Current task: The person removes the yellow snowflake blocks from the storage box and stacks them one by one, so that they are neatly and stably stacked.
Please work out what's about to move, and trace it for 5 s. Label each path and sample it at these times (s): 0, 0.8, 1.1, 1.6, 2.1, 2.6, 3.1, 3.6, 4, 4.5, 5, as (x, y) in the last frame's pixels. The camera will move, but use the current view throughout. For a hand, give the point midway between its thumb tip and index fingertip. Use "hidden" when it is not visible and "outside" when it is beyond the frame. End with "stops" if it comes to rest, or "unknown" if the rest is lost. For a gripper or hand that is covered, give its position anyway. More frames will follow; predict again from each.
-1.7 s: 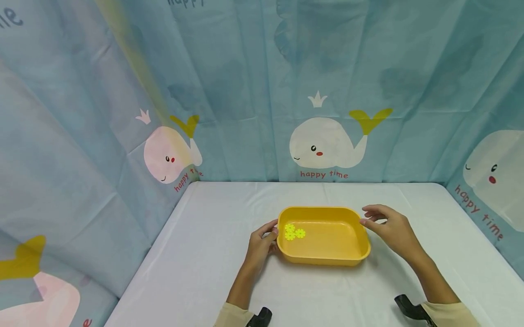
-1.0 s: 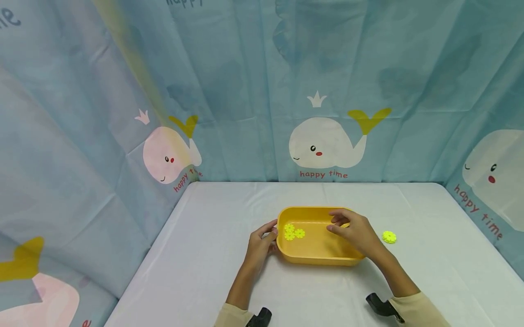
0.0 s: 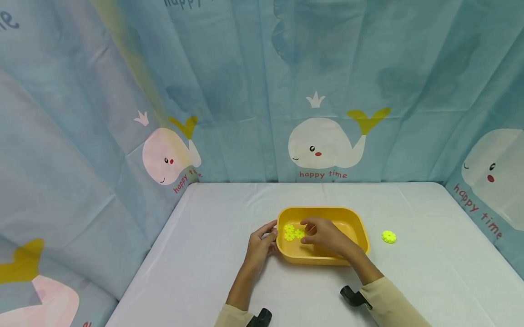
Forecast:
yellow snowflake block: (299, 233) (299, 234) (300, 235) (300, 238) (301, 238) (303, 240) (313, 235) (331, 227) (350, 224) (374, 222) (390, 226)
right hand: (296, 236) (295, 239) (295, 239) (296, 242) (297, 242) (301, 240) (312, 235) (331, 227) (350, 224) (374, 222) (394, 226)

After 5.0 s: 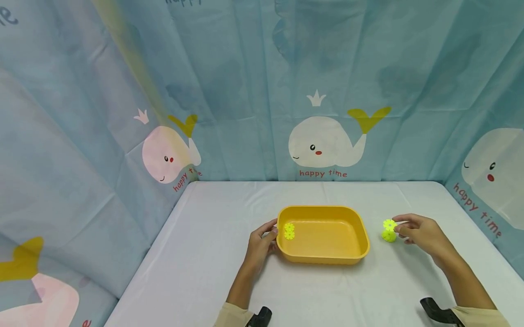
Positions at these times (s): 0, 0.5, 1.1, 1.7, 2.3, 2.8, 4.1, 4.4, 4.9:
right hand: (394, 225) (399, 229) (395, 232) (395, 233) (394, 226) (387, 221) (335, 219) (322, 225) (304, 234)

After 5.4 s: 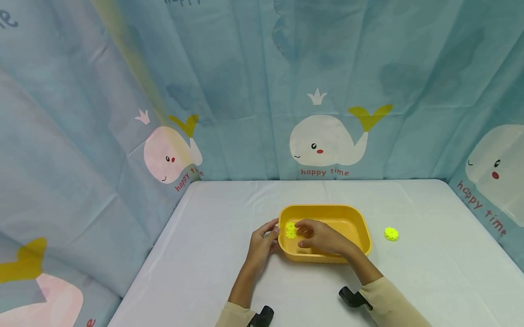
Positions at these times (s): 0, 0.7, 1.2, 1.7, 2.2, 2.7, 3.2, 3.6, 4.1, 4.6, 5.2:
yellow snowflake block: (292, 234) (291, 236) (290, 239) (291, 241) (292, 242) (299, 237) (312, 231) (327, 226) (349, 222) (368, 222) (387, 224)
right hand: (292, 238) (288, 240) (287, 242) (289, 244) (290, 243) (299, 237) (312, 229) (327, 225) (350, 221) (370, 221) (391, 222)

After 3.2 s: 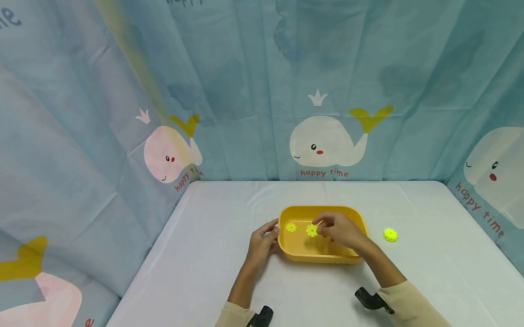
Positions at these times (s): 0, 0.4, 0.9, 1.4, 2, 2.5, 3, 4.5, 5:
yellow snowflake block: (312, 231) (327, 226) (349, 222) (368, 222) (386, 225) (394, 229) (393, 232) stops
right hand: (312, 229) (327, 225) (350, 221) (369, 221) (390, 223) (400, 228) (400, 230) (396, 234) (398, 228)

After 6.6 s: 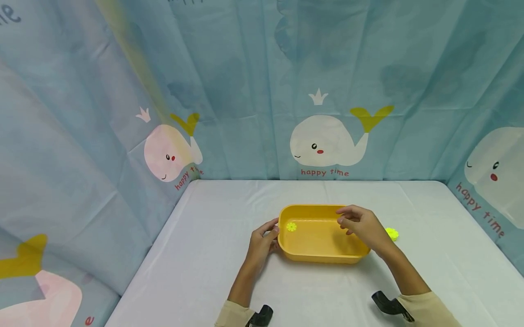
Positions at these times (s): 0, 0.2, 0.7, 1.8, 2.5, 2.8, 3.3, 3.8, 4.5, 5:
yellow snowflake block: (292, 227) (292, 227) (292, 227) (292, 227) (291, 234) (290, 234) (292, 237) (292, 238) (310, 231) (337, 225)
right hand: (334, 218) (324, 220) (305, 226) (288, 229) (286, 236) (286, 237) (288, 240) (289, 240) (310, 231) (338, 226)

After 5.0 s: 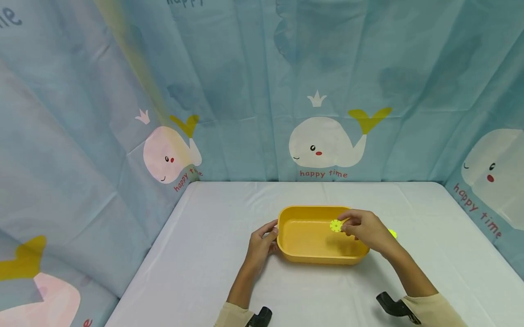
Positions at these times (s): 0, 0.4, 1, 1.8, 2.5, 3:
yellow snowflake block: (336, 226) (354, 223) (384, 224) (393, 232) stops
right hand: (336, 227) (356, 224) (388, 223) (399, 230) (398, 233) (396, 234)

